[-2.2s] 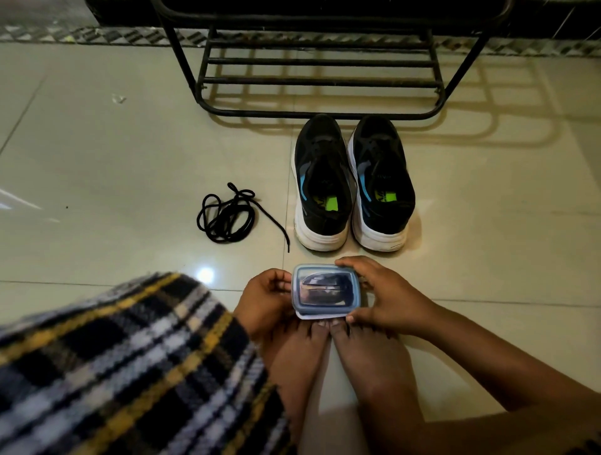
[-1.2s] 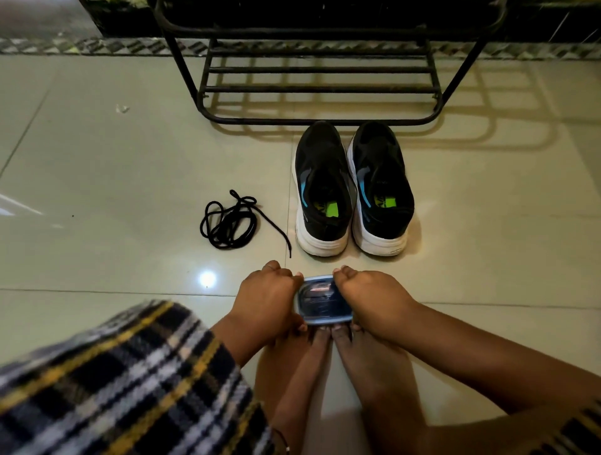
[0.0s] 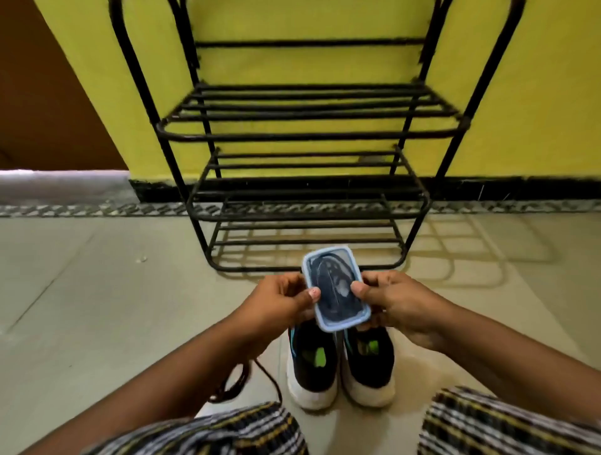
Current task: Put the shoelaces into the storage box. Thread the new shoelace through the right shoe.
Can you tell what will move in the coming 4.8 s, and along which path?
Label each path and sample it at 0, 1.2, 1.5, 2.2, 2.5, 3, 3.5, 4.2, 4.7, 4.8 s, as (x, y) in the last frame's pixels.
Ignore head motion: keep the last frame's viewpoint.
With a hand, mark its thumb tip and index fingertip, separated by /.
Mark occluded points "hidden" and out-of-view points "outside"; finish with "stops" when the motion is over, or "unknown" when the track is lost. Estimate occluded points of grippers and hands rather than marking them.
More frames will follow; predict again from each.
small plastic box with blue lid: (335, 288) (353, 160) (354, 171) (364, 177) stops
black shoelace: (239, 380) (239, 380) (239, 380) (239, 380) (239, 380) (239, 380) (239, 380) (218, 367) (208, 364) (209, 346)
left hand: (315, 291)/(325, 288) (339, 176)/(339, 165) (349, 183)/(342, 174) (352, 187)/(351, 181) (355, 188)/(356, 183) (343, 183)/(338, 178) (245, 352)/(256, 343) (214, 412)/(230, 382) (220, 377)/(230, 336) (243, 359)/(248, 327)
right hand: (350, 285)/(337, 291) (361, 172)/(360, 168) (368, 176)/(364, 175) (379, 178)/(373, 184) (379, 179)/(374, 183) (383, 183)/(387, 194) (285, 327)/(284, 334) (272, 379)/(265, 380) (233, 345)/(234, 348) (236, 315)/(235, 321)

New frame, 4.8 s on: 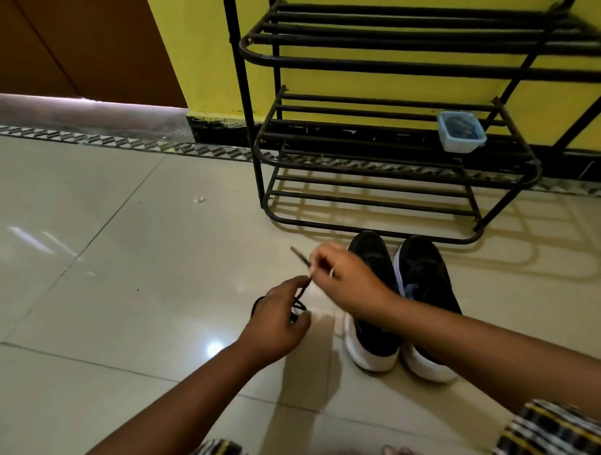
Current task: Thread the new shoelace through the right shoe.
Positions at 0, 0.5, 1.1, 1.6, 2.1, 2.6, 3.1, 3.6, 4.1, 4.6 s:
black shoelace: (300, 296) (349, 295) (397, 323) (358, 314) (380, 338) (353, 342) (414, 373) (395, 352) (411, 339) (404, 337)
left hand: (309, 311)/(313, 279) (305, 302)/(323, 300) (363, 319)/(364, 334) (342, 312)/(345, 326) (371, 331)/(373, 345) (334, 338)/(337, 355) (371, 345)/(374, 355) (382, 350)/(393, 353) (391, 336)/(391, 322) (402, 336)/(401, 335)
right hand: (309, 266)/(310, 273) (523, 270)/(526, 263) (416, 321)/(415, 332) (433, 311)/(433, 281) (383, 344)/(386, 338) (449, 358)/(471, 368) (433, 336)/(429, 327) (412, 352)/(399, 356) (413, 324)/(412, 325) (400, 337)/(397, 333)

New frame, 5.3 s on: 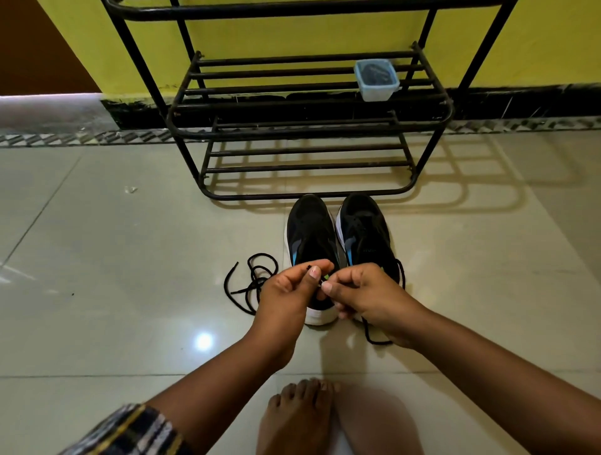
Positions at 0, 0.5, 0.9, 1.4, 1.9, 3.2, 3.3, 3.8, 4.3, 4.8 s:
black shoelace: (321, 281) (304, 287) (319, 297) (314, 327) (308, 295) (258, 280) (256, 276) (262, 274) stops
black sneaker, right foot: (365, 247) (365, 247) (365, 247) (365, 247) (365, 247) (365, 247) (365, 247) (365, 247) (377, 269) (380, 270)
left hand: (318, 267)/(330, 259) (252, 269)/(254, 259) (277, 286)/(290, 275) (288, 265)/(300, 280) (278, 283)/(289, 286) (321, 281)/(333, 287) (324, 266)/(338, 271) (350, 256)/(350, 262) (343, 253)/(343, 254) (344, 252)/(342, 252)
right hand: (321, 283)/(316, 298) (363, 276)/(361, 290) (361, 292)/(359, 304) (351, 290)/(348, 301) (368, 284)/(366, 297) (365, 329)/(360, 319) (370, 296)/(366, 290) (354, 260)/(353, 259) (360, 268)/(358, 272) (356, 269)/(358, 275)

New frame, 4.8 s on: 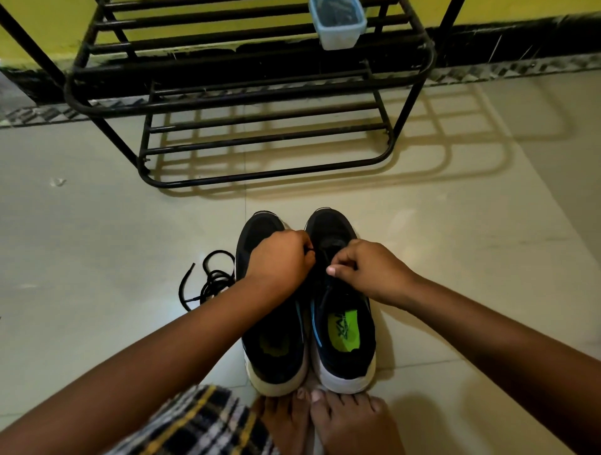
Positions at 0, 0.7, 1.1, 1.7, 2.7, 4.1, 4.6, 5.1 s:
black shoelace: (216, 281) (218, 281) (218, 279) (216, 277) (202, 292) stops
left hand: (312, 244)/(311, 242) (312, 249)/(314, 248) (315, 247)/(316, 247) (297, 232)/(306, 244) (305, 251)/(311, 250) (311, 252)/(313, 256) (313, 255)/(311, 264) (313, 257)/(314, 255)
right hand: (326, 264)/(329, 269) (323, 264)/(328, 269) (324, 265)/(332, 275) (325, 266)/(330, 276) (325, 267)/(337, 288) (319, 269)/(327, 285) (324, 265)/(323, 260) (327, 254)/(320, 245)

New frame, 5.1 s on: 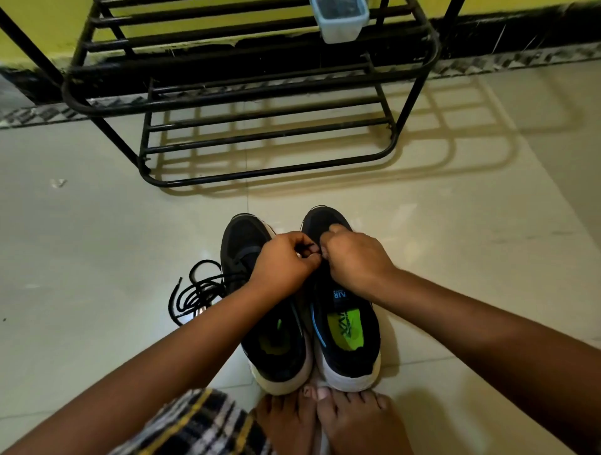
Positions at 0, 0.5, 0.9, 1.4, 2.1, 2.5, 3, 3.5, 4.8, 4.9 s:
black shoelace: (207, 291) (212, 280) (212, 278) (210, 273) (208, 277) (205, 278) (208, 287) (207, 283) (392, 164) (424, 136)
black sneaker, right foot: (340, 297) (339, 297) (339, 297) (335, 296) (335, 298) (329, 306) (331, 308) (349, 314) stops
left hand: (317, 254)/(317, 253) (332, 249)/(334, 226) (330, 236)/(329, 235) (323, 246)/(327, 243) (321, 251)/(323, 251) (316, 252)/(319, 252) (315, 251)/(319, 249) (323, 247)/(306, 239) outside outside
right hand: (331, 252)/(323, 242) (360, 235)/(356, 236) (336, 235)/(344, 237) (340, 250)/(354, 269) (337, 273)/(346, 289) (327, 266)/(350, 281) (326, 270)/(348, 285) (332, 249)/(340, 256) (413, 7)/(420, 5) outside

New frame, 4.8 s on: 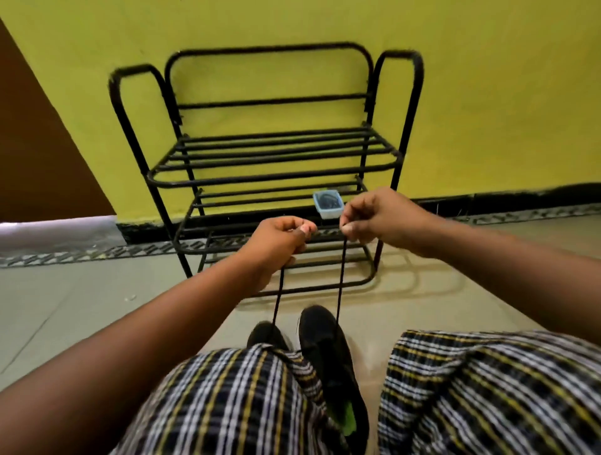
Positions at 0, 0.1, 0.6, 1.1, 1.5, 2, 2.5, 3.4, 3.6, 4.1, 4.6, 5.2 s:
black shoelace: (341, 277) (344, 267) (356, 225) (344, 230) (331, 209) (322, 206) (335, 204) (333, 215) (331, 217) (328, 223) (322, 221) (358, 319)
left hand: (308, 224)/(321, 227) (308, 204)/(322, 205) (316, 110)/(324, 111) (328, 89)/(338, 84) (324, 114)/(328, 105) (304, 100)/(293, 82) (328, 89)/(317, 71) (336, 101)/(331, 99) (334, 108)/(339, 113) (336, 125)/(342, 118) (326, 118)/(327, 117) (266, 256)/(263, 257)
right hand: (341, 230)/(341, 231) (347, 208)/(348, 211) (359, 111)/(359, 113) (356, 155)/(355, 158) (323, 110)/(329, 111) (348, 68)/(347, 63) (337, 89)/(338, 88) (336, 105)/(342, 99) (331, 114)/(331, 106) (330, 106)/(333, 105) (322, 105)/(322, 104) (352, 256)/(348, 258)

